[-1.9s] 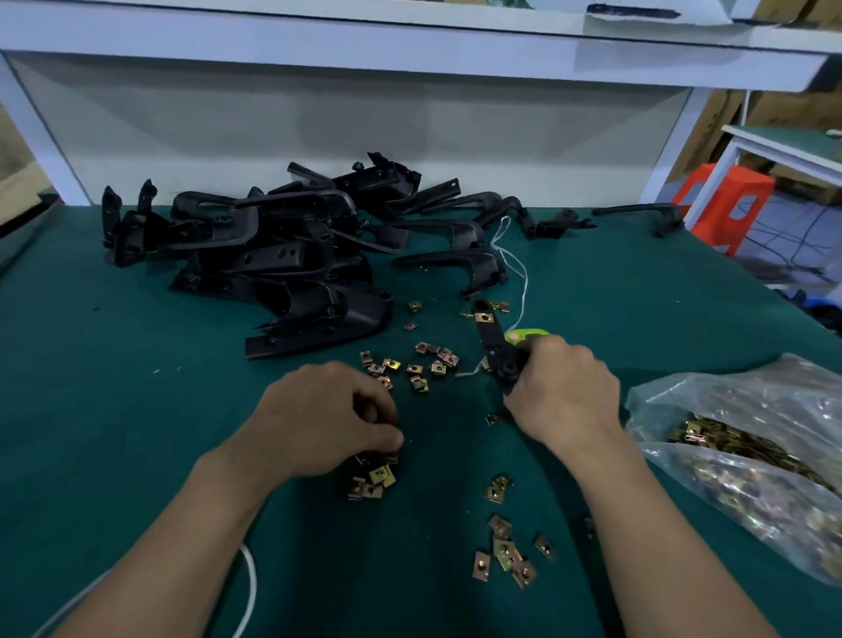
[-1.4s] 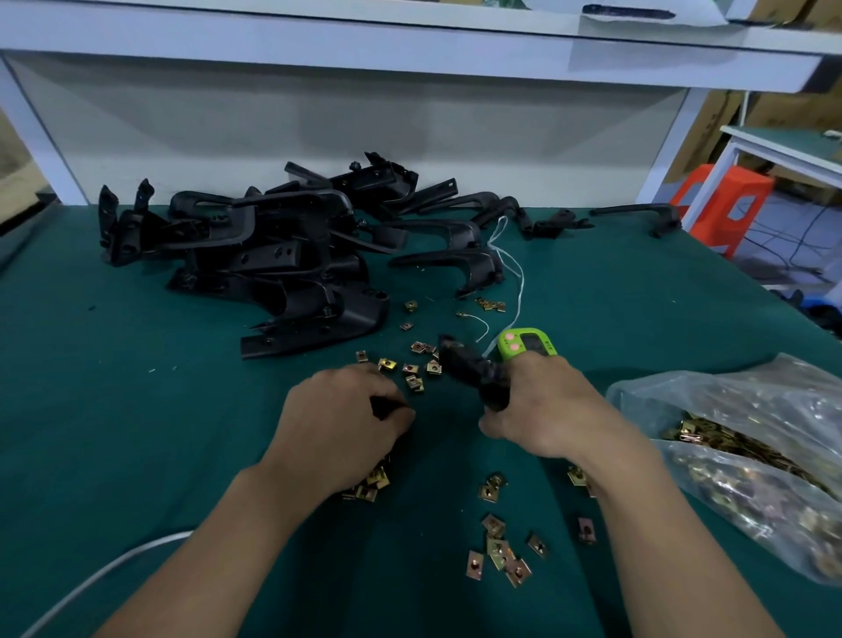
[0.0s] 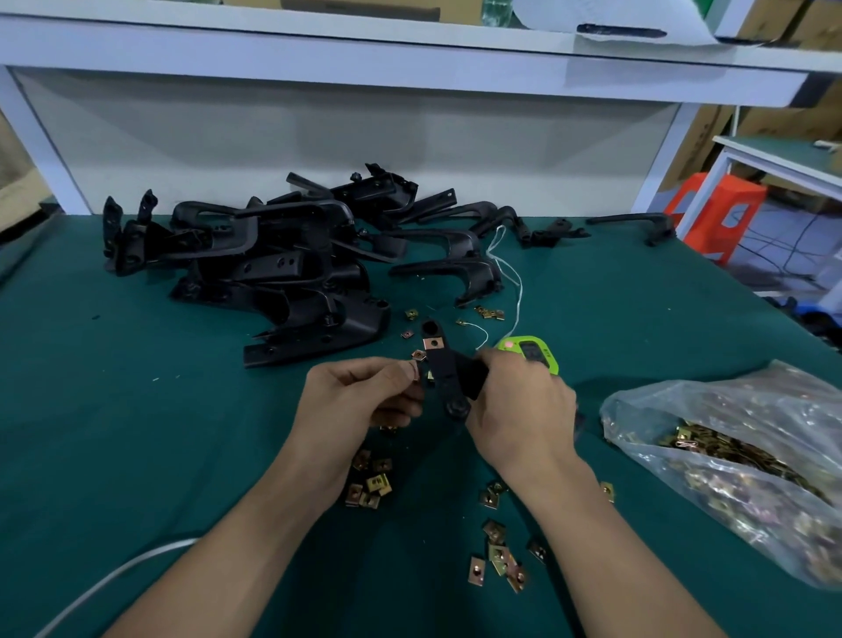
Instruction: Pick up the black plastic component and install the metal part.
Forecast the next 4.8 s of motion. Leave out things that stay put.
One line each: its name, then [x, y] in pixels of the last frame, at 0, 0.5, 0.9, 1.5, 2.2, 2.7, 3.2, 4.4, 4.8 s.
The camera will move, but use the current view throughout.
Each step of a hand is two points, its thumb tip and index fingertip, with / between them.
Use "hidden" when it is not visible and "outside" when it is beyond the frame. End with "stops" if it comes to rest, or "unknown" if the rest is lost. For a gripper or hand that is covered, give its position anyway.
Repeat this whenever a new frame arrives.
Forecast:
black plastic bracket: [455, 375] [449, 381] [446, 381] [460, 373] [460, 372] [456, 371] [445, 372] [455, 349] outside
brass clip nut: [433, 342] [425, 351] [423, 350] [436, 341] [434, 348] [429, 344] [420, 340] [426, 325] outside
brass clip nut: hidden hidden hidden hidden [434, 395] [440, 392] [424, 384] hidden [827, 433]
left hand: [410, 367]/[421, 380] [429, 408]/[426, 424] [415, 376]/[397, 423] [428, 398]/[429, 379] [435, 372]/[443, 409] [440, 371]/[448, 402] [416, 375]/[435, 392] [429, 362]/[445, 345] outside
right hand: [484, 393]/[477, 379] [475, 399]/[471, 384] [471, 397]/[471, 391] [487, 394]/[483, 386] [499, 397]/[486, 380] [492, 414]/[487, 393] [476, 392]/[474, 387] [492, 416]/[475, 348] outside

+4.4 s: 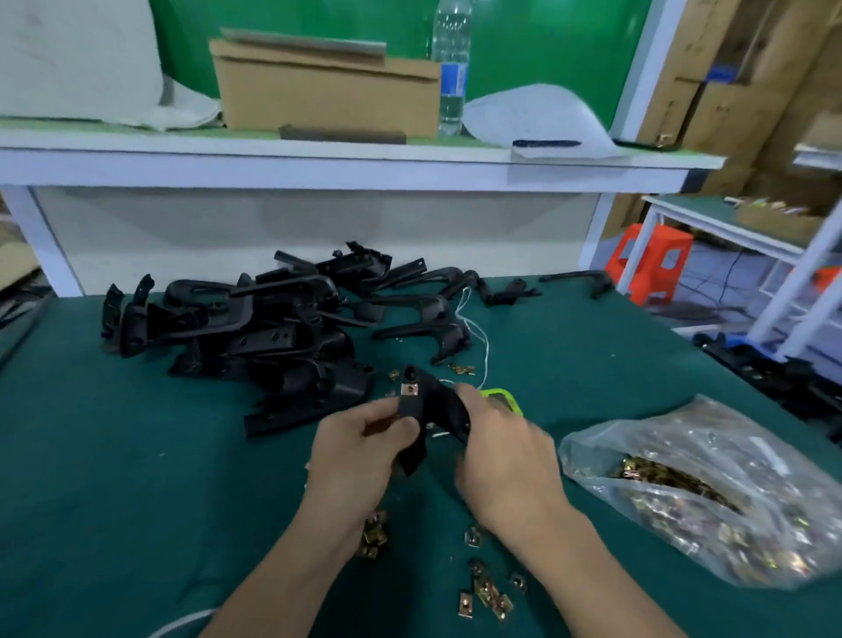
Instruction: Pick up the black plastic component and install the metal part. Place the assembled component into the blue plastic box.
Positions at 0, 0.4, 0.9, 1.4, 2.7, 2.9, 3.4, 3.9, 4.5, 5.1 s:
black plastic bracket: [434, 408] [781, 531] outside hidden hidden hidden hidden hidden hidden hidden
black plastic bracket: [316, 396] [316, 396] hidden hidden [334, 373] [382, 413] [425, 412] [412, 414] [428, 417] [410, 434]
brass clip nut: [409, 389] [749, 427] hidden hidden hidden hidden hidden hidden hidden hidden
left hand: [414, 422]/[426, 406] [735, 491]/[773, 440] outside outside [314, 397]/[300, 356] [327, 381]/[343, 372] [424, 407]/[436, 389] [375, 484]/[392, 465] [348, 478]/[363, 464] [350, 496]/[348, 498]
right hand: [469, 463]/[450, 405] [755, 585]/[741, 511] outside [838, 454]/[817, 435] [344, 390]/[326, 361] [364, 380]/[371, 332] [390, 436]/[402, 405] [406, 444]/[419, 438] [431, 446]/[428, 443] [417, 458]/[415, 458]

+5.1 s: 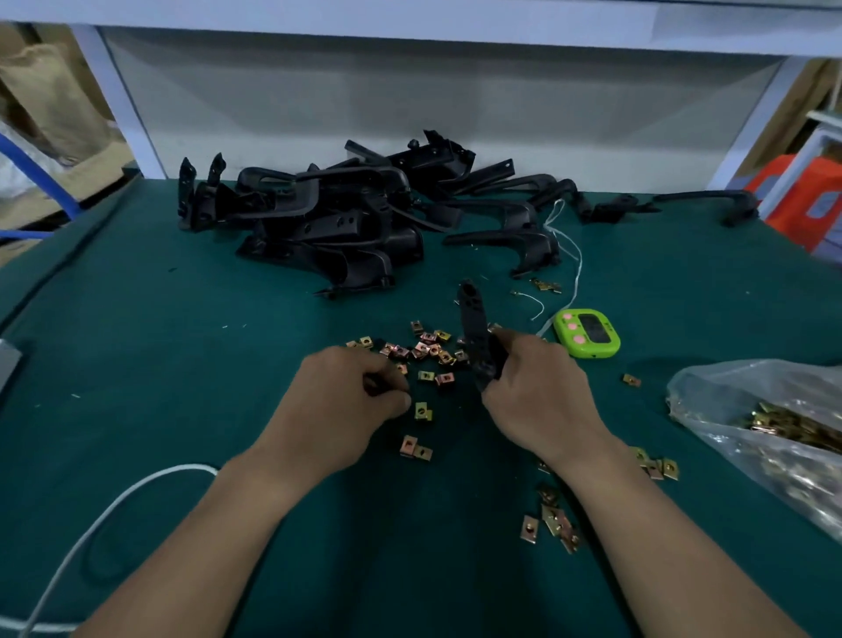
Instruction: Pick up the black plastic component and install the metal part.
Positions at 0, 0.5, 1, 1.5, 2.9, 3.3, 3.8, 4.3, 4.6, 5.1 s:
black plastic bracket: [480, 342] [419, 392] [474, 333] [476, 357] [456, 369] [455, 367] [457, 397] [470, 377] [535, 334] [527, 321]
brass clip nut: hidden hidden hidden [423, 381] [421, 345] [417, 338] [428, 377] [441, 338] [526, 299] [527, 288]
left hand: [406, 395]/[404, 396] [370, 381]/[398, 373] [421, 388]/[426, 383] [420, 384]/[423, 392] [411, 337]/[434, 339] [409, 335]/[430, 334] [426, 377]/[429, 322] [415, 335]/[428, 323] [408, 385]/[428, 353] [434, 380]/[443, 337]
right hand: [486, 367]/[484, 368] [412, 453]/[449, 447] [446, 373]/[477, 388] [477, 380]/[496, 388] [473, 381]/[475, 366] [486, 381]/[482, 365] [496, 401]/[480, 380] [487, 383]/[479, 366] [547, 361]/[538, 351] [493, 349]/[501, 355]

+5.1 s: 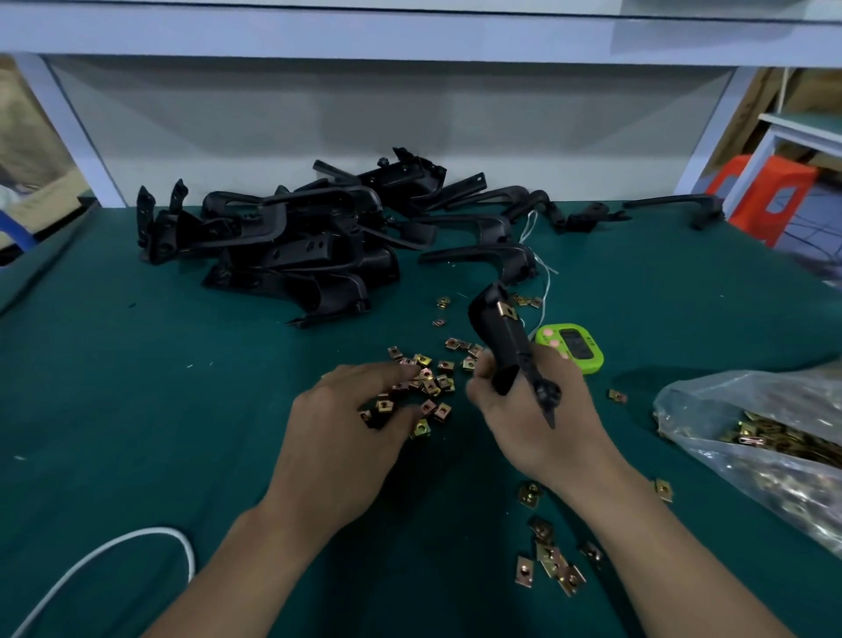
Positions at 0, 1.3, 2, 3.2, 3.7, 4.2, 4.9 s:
black plastic bracket: [508, 345] [484, 371] [504, 345] [474, 388] [472, 394] [463, 399] [465, 392]
brass clip nut: [507, 310] [475, 339] [505, 306] [450, 361] [441, 368] [429, 377] [439, 367]
brass clip nut: hidden [432, 423] [439, 408] [435, 407] [455, 421] [453, 425] [468, 412]
left hand: [415, 412]/[422, 367] [421, 427]/[437, 421] [427, 410]/[444, 399] [429, 413]/[435, 394] [455, 433]/[455, 426] [476, 451]/[454, 386] [470, 423]/[468, 434]
right hand: [476, 376]/[484, 382] [438, 420]/[439, 415] [447, 406]/[466, 410] [504, 406]/[483, 381] [500, 410]/[492, 380] [471, 409]/[475, 385] [476, 418]/[472, 380]

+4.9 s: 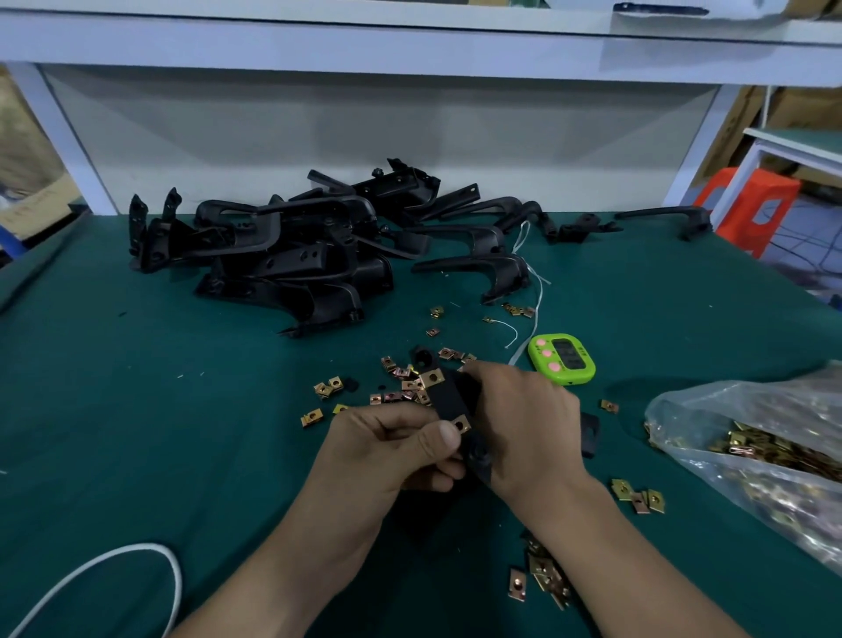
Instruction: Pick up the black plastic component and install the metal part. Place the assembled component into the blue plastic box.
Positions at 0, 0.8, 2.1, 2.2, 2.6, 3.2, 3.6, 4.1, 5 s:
black plastic bracket: [458, 403] [612, 393] hidden hidden hidden hidden hidden hidden hidden
black plastic bracket: [485, 267] [485, 267] hidden hidden hidden [463, 262] [484, 253] [537, 364] [513, 340]
brass clip nut: [432, 378] [554, 312] hidden hidden hidden hidden hidden hidden hidden
brass clip nut: [460, 424] [533, 356] hidden hidden hidden hidden hidden hidden hidden
left hand: [463, 435]/[460, 446] [508, 340]/[534, 360] outside outside [568, 299]/[585, 305] [409, 378]/[412, 355] [408, 363]/[409, 361] [462, 389]/[485, 393] [431, 415]/[440, 404]
right hand: [469, 428]/[465, 390] [640, 470]/[624, 392] outside outside [632, 347]/[610, 331] [458, 283]/[485, 251] [451, 258]/[447, 272] [503, 339]/[498, 339] [513, 379]/[528, 378]

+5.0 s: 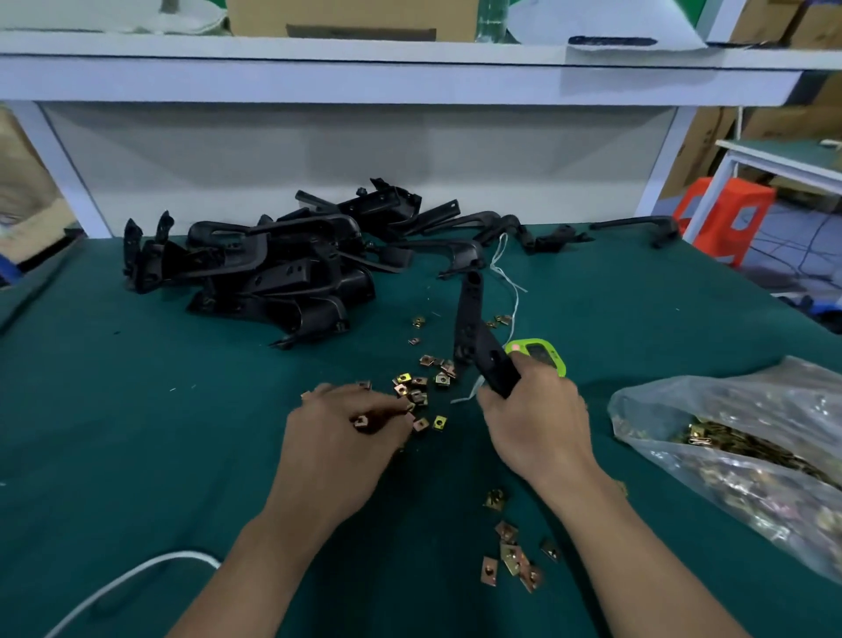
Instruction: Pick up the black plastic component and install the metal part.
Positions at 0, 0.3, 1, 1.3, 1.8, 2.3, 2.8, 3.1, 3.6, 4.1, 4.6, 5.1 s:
black plastic bracket: [484, 345] [472, 352] [451, 375] [453, 375] [447, 377] [439, 379] [446, 390] [438, 394] [432, 394] [428, 395] [421, 404] [444, 385]
brass clip nut: hidden hidden hidden hidden hidden [387, 366] [395, 391] [391, 400] [384, 393] [381, 389] [359, 398] [396, 378]
left hand: [409, 417]/[417, 406] [442, 430]/[451, 417] [401, 392]/[413, 395] [388, 361]/[408, 392] [397, 382]/[407, 368] [382, 372]/[392, 356] [393, 395]/[399, 384] [384, 403]/[392, 393] [378, 399]/[381, 395] [369, 391]/[374, 388] [397, 395]/[348, 335] [402, 380]/[417, 388]
right hand: [488, 382]/[500, 380] [479, 391]/[488, 388] [482, 405]/[482, 397] [484, 407]/[484, 399] [484, 410]/[477, 405] [481, 412]/[478, 402] [512, 409]/[488, 400] [514, 408]/[488, 403] [513, 429]/[485, 420] [510, 418]/[483, 416] [502, 454]/[479, 436] [496, 416]/[488, 405]

